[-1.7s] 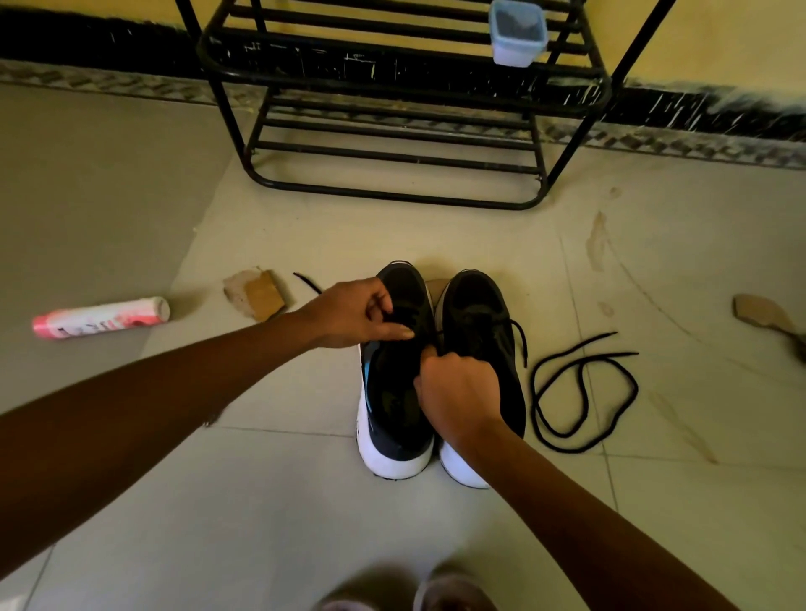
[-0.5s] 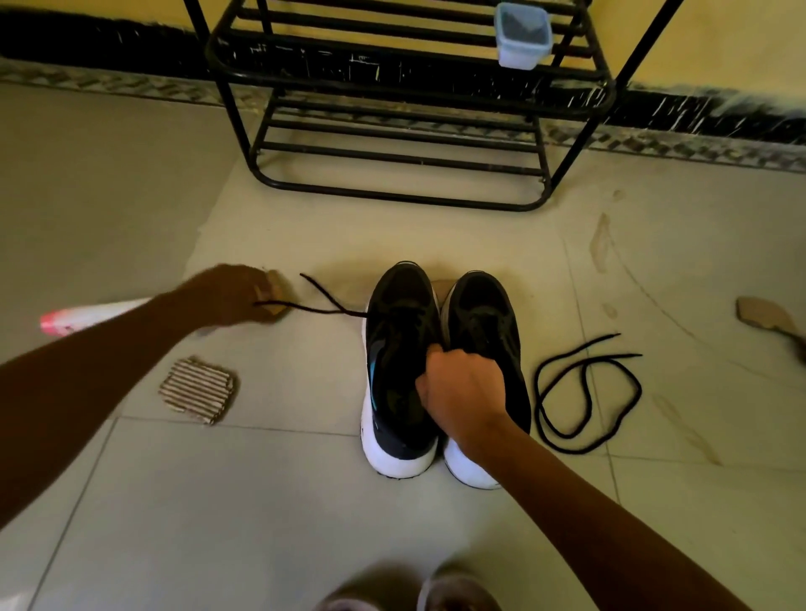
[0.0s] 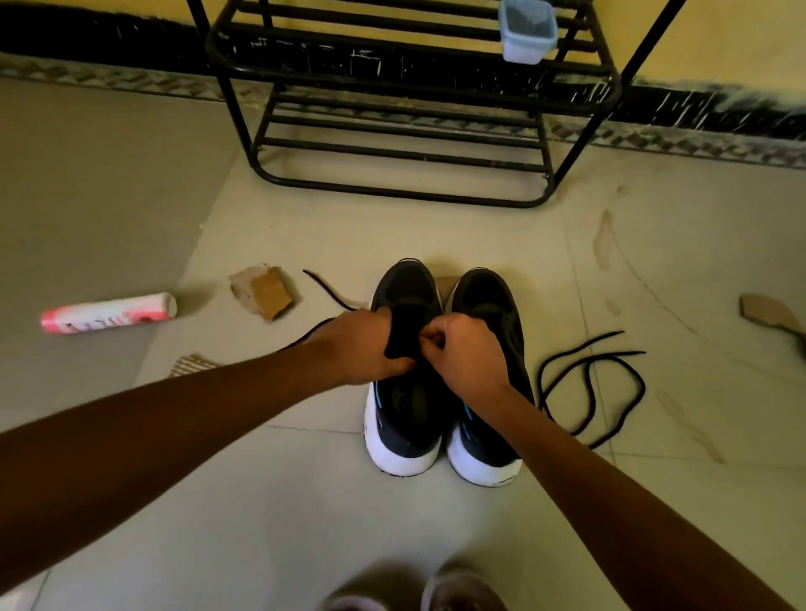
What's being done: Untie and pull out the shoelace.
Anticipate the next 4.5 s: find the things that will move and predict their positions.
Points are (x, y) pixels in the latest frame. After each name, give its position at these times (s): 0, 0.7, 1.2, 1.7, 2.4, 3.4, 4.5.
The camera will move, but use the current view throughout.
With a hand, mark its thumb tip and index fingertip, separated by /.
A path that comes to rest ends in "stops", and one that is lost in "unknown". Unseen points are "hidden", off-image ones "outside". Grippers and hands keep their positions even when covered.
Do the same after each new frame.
black shoelace: (405, 328) (411, 320) (425, 317) (458, 304) (408, 325) (355, 308) (362, 329)
left hand: (415, 358)/(393, 325) (397, 355)/(383, 321) (389, 355)/(382, 316) (389, 355)/(379, 322) (405, 323)/(402, 316) (324, 264)/(335, 249) (376, 338)/(348, 324)
right hand: (418, 335)/(414, 334) (416, 335)/(420, 319) (428, 302)/(429, 318) (547, 254)/(544, 238) (417, 362)/(429, 349) (426, 355)/(436, 370) (415, 338)/(437, 357)

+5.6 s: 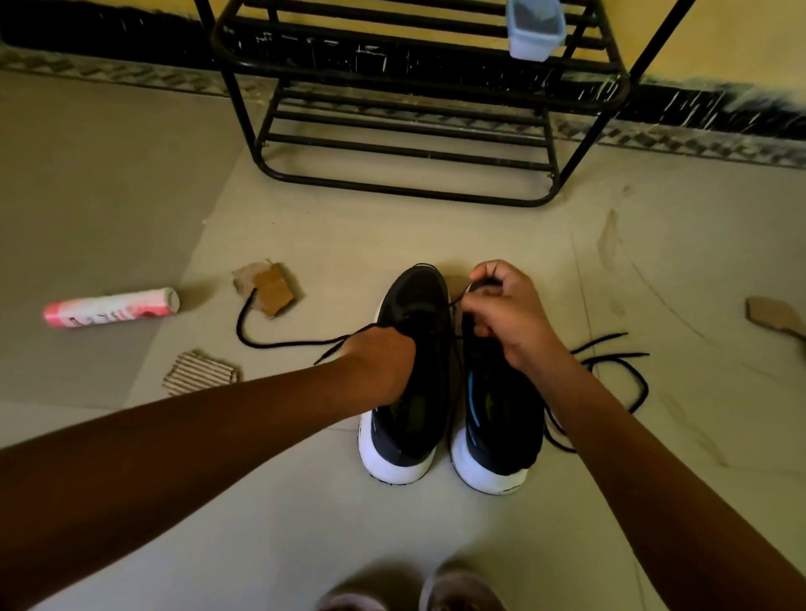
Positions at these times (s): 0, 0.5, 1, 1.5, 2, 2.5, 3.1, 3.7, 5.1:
black shoelace: (422, 316) (462, 311) (420, 322) (416, 321) (410, 319) (351, 300) (337, 302) (338, 298) (344, 322)
left hand: (387, 366)/(386, 358) (385, 365)/(381, 364) (407, 318)/(387, 321) (408, 311)/(401, 305) (388, 302)/(392, 277) (295, 257)/(307, 243) (296, 259)/(281, 254) (297, 253)/(280, 253) (389, 367)/(386, 355)
right hand: (461, 304)/(469, 282) (652, 232)/(641, 214) (412, 364)/(430, 341) (416, 353)/(425, 327) (420, 354)/(425, 317) (421, 355)/(427, 320) (422, 353)/(434, 322) (423, 355)/(433, 329) (437, 319)/(435, 320)

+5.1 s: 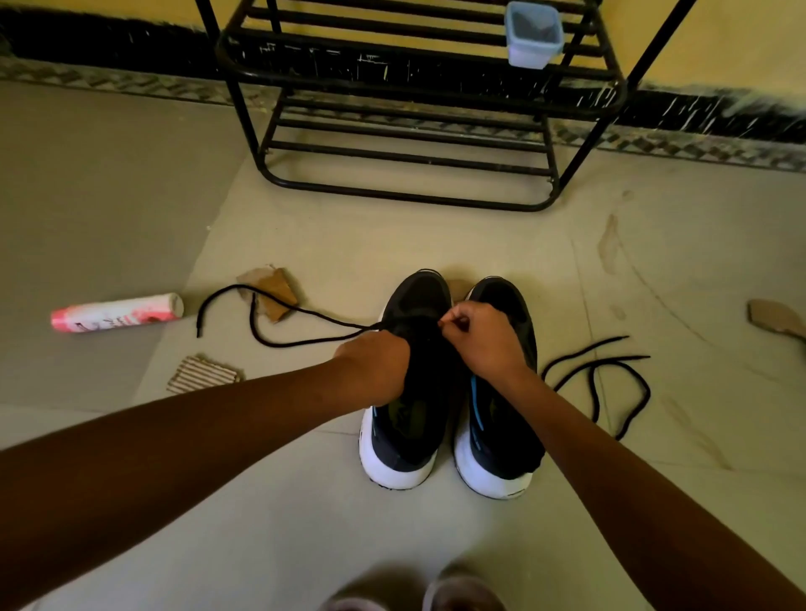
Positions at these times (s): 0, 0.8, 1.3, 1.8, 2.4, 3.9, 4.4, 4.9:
black shoelace: (346, 326) (371, 328) (442, 310) (460, 312) (434, 325) (427, 323) (418, 323) (391, 307)
left hand: (391, 370)/(388, 359) (377, 387)/(381, 379) (373, 390)/(379, 376) (371, 389)/(374, 379) (407, 331)/(386, 334) (397, 312)/(400, 304) (411, 309)/(388, 306) (407, 282)/(398, 294)
right hand: (439, 322)/(437, 324) (468, 312)/(453, 294) (518, 279)/(525, 268) (568, 237)/(582, 267) (401, 380)/(419, 338) (415, 361)/(418, 316) (415, 362)/(419, 322) (415, 363)/(421, 323)

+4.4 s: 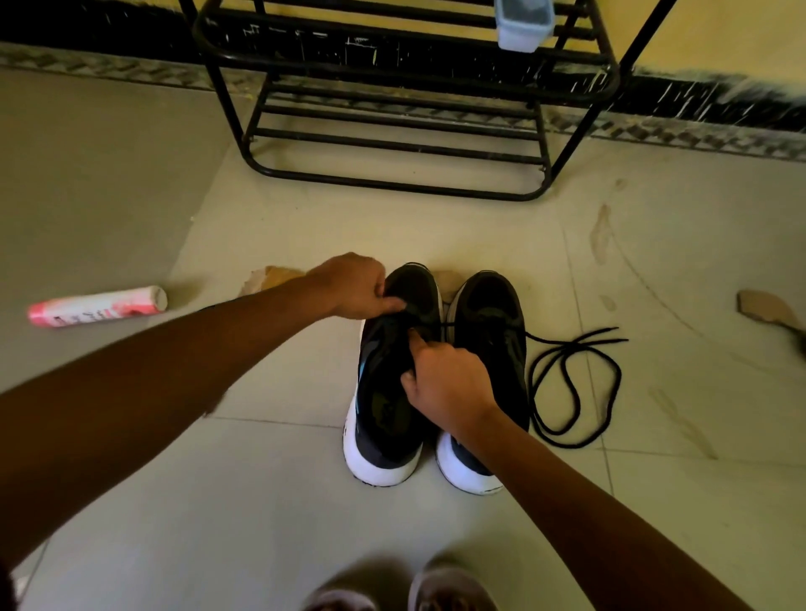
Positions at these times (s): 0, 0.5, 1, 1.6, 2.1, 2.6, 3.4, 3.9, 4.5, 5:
black shoelace: (405, 315) (377, 300) (369, 295) (342, 275) (379, 298) (379, 288) (362, 296) (410, 307) (468, 310) (450, 302)
left hand: (398, 301)/(375, 298) (393, 273)/(384, 286) (385, 264)/(374, 290) (333, 196)/(344, 186) (374, 299)/(379, 289) (375, 294)/(362, 294) (399, 340)/(376, 353) (390, 363)/(376, 358) (388, 369)/(378, 364) (383, 370)/(370, 374)
right hand: (402, 355)/(406, 315) (402, 356)/(408, 315) (402, 357)/(406, 314) (402, 355)/(406, 312) (401, 356)/(406, 313) (400, 359)/(406, 318) (415, 313)/(423, 293) (454, 275)/(446, 277) (525, 280)/(528, 247) (477, 293)/(468, 290)

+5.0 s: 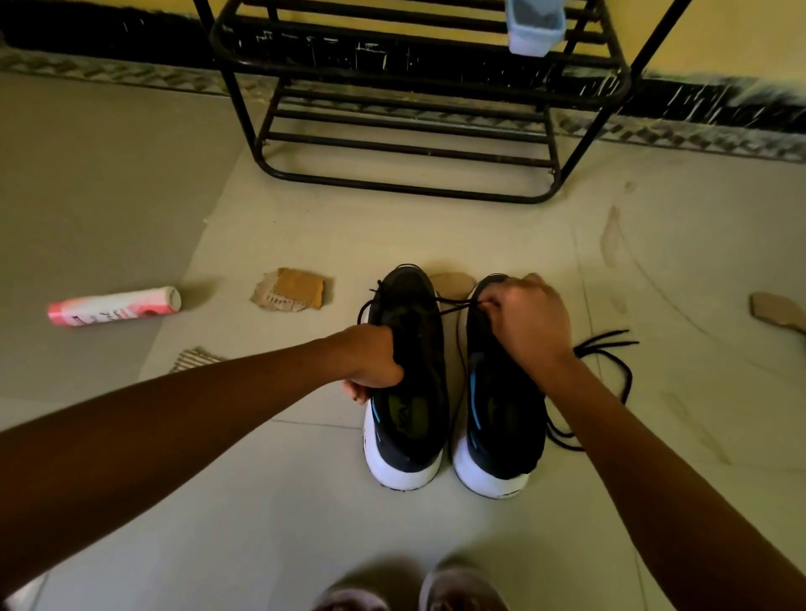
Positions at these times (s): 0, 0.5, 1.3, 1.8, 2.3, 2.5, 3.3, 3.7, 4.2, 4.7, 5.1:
black shoelace: (461, 304) (530, 288) (467, 253) (496, 226) (541, 222) (561, 210) (571, 225) (577, 227) (578, 233) (548, 255) (485, 249)
left hand: (394, 371)/(381, 375) (391, 371)/(380, 376) (466, 292)/(444, 227) (502, 265)/(522, 277) (475, 229)/(468, 264) (462, 225)/(449, 258) (423, 207)/(410, 239) (412, 206)/(402, 238) (416, 200)/(403, 234) (416, 214)/(400, 245) (472, 233)/(454, 261)
right hand: (488, 295)/(479, 292) (591, 319)/(577, 305) (472, 258)/(478, 236) (520, 163)/(529, 137) (664, 181)/(662, 153) (699, 152)/(698, 153) (783, 158)/(751, 212) (760, 167)/(787, 215) (744, 203)/(767, 241) (651, 282)/(669, 264) (459, 282)/(462, 276)

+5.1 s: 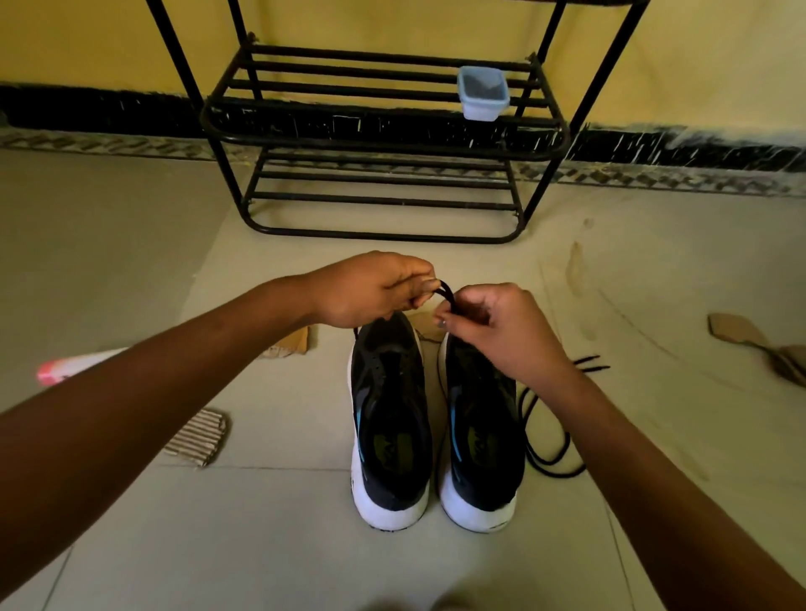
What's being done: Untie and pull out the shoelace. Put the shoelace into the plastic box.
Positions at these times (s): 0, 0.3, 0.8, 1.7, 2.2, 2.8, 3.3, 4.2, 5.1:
black shoelace: (445, 292) (444, 273) (456, 265) (554, 314) (564, 388) (568, 382) (578, 377) stops
left hand: (435, 279)/(420, 304) (464, 334)/(479, 299) (432, 231)/(450, 255) (478, 346)/(459, 320) (465, 390)/(470, 373) (469, 415)/(454, 368) (398, 402)/(392, 342) (428, 390)/(424, 307) (484, 103)/(480, 48)
right hand: (428, 322)/(429, 316) (443, 285)/(452, 264) (473, 322)/(473, 304) (597, 320)/(588, 307) (578, 431)/(568, 409) (549, 431)/(558, 398) (497, 408)/(508, 374) (505, 376)/(488, 330) (519, 82)/(517, 77)

